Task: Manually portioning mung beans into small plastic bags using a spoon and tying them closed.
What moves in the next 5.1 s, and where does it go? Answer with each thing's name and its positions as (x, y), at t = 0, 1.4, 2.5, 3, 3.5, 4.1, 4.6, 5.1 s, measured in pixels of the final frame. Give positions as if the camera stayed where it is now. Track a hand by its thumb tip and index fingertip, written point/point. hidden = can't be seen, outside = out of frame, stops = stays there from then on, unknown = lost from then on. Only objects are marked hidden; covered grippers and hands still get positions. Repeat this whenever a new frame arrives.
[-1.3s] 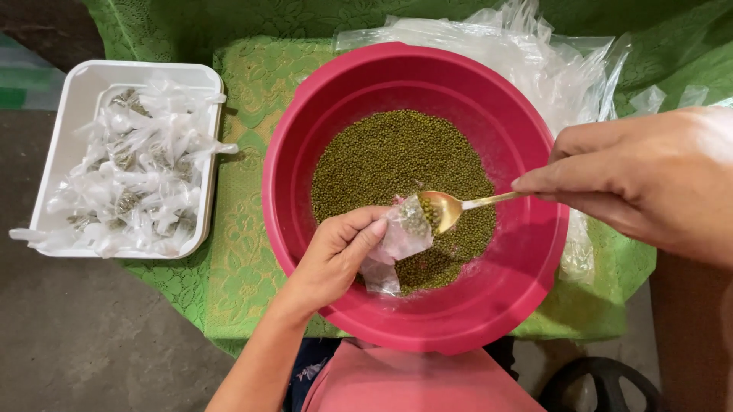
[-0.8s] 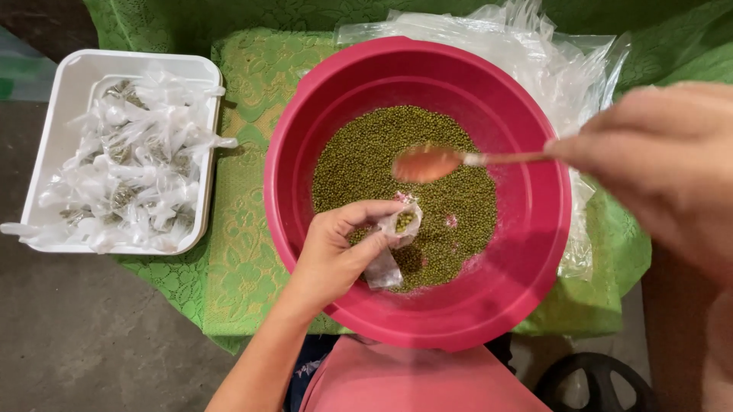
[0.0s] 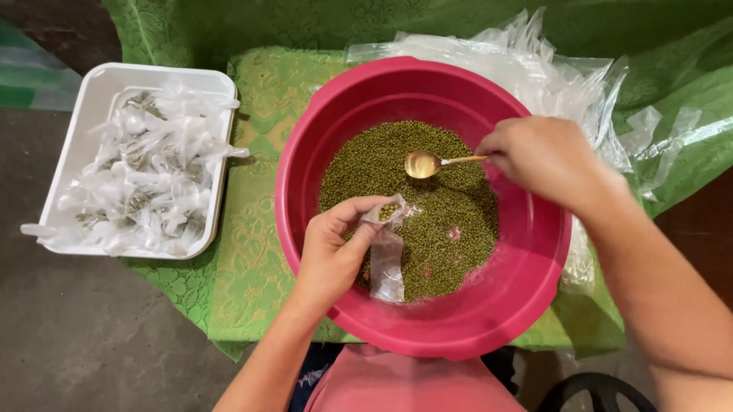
long gold spoon: (463, 159) (501, 160) (441, 223) stops
small clear plastic bag: (386, 246) (387, 247) (407, 217) (416, 225) (448, 225) (462, 195) (468, 212) (436, 207)
left hand: (381, 220)/(394, 201) (380, 222)/(404, 199) (402, 247)/(415, 213) (438, 241)/(460, 239) (433, 226)/(441, 240) (449, 245)/(445, 272) (436, 268)/(406, 289) (437, 179)/(436, 175)
right hand: (494, 155)/(481, 160) (533, 158)/(532, 171) (444, 196)/(434, 195) (444, 213)/(436, 216) (408, 237)/(395, 217) (450, 155)/(445, 200) (538, 94)/(510, 150) (496, 305)/(485, 300)

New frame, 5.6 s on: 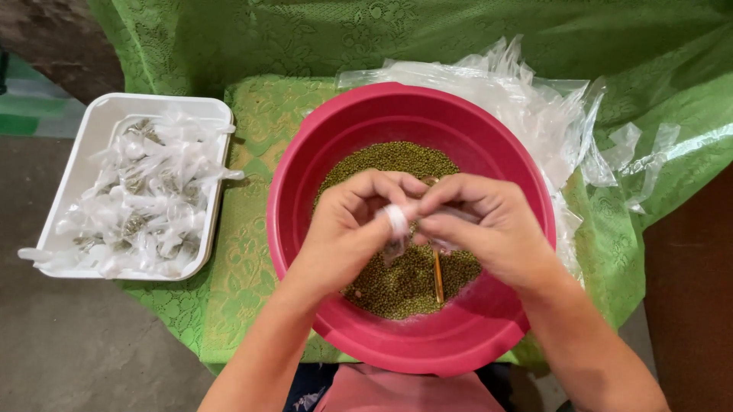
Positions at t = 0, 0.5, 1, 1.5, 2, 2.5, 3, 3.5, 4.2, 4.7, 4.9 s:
small clear plastic bag: (399, 227) (395, 195) (409, 212) (403, 234) (303, 172) hidden hidden hidden (155, 134) stops
small clear plastic bag: hidden hidden hidden hidden hidden hidden hidden (572, 190) (440, 264) (395, 262) (379, 271)
left hand: (414, 216)/(406, 210) (393, 199)/(395, 202) (400, 220)/(410, 230) (415, 240)/(418, 220) (288, 184)/(293, 167) (191, 161)/(171, 134) (358, 238)/(357, 202) (359, 242)/(361, 208) (438, 277)/(432, 216) (396, 261)/(385, 258) (382, 261)/(372, 233)
right hand: (425, 225)/(419, 214) (423, 208)/(434, 169) (418, 216)/(421, 212) (415, 231)/(419, 224) (469, 244)/(460, 220) (603, 218)/(608, 201) (528, 188)/(553, 179) (580, 176)/(582, 178) (449, 240)/(449, 245) (414, 194)/(413, 196) (438, 256)/(431, 258)

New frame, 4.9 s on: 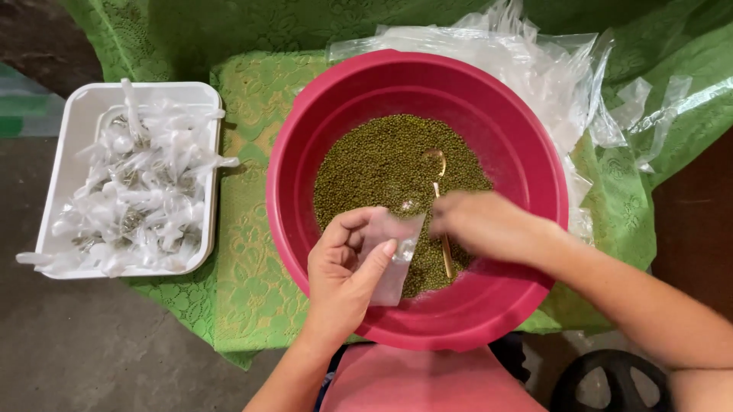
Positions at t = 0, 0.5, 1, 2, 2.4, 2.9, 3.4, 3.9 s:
long gold spoon: (439, 200) (441, 209) (532, 136) (525, 201) (542, 193) (505, 122) (419, 139) (502, 121)
small clear plastic bag: (392, 254) (378, 273) (384, 266) (392, 262) (400, 248) (380, 252) (375, 248) (377, 254)
left hand: (394, 243)/(382, 215) (395, 252)/(368, 224) (401, 254)/(368, 209) (411, 266)/(405, 219) (419, 257)/(416, 254) (372, 254)/(382, 211) (393, 258)/(373, 189) (388, 254)/(398, 226)
right hand: (450, 233)/(442, 235) (432, 249)/(435, 258) (614, 90)/(616, 87) (603, 152)/(603, 127) (584, 155)/(598, 127) (555, 60)/(553, 54) (457, 100)/(447, 99) (566, 54)/(554, 51)

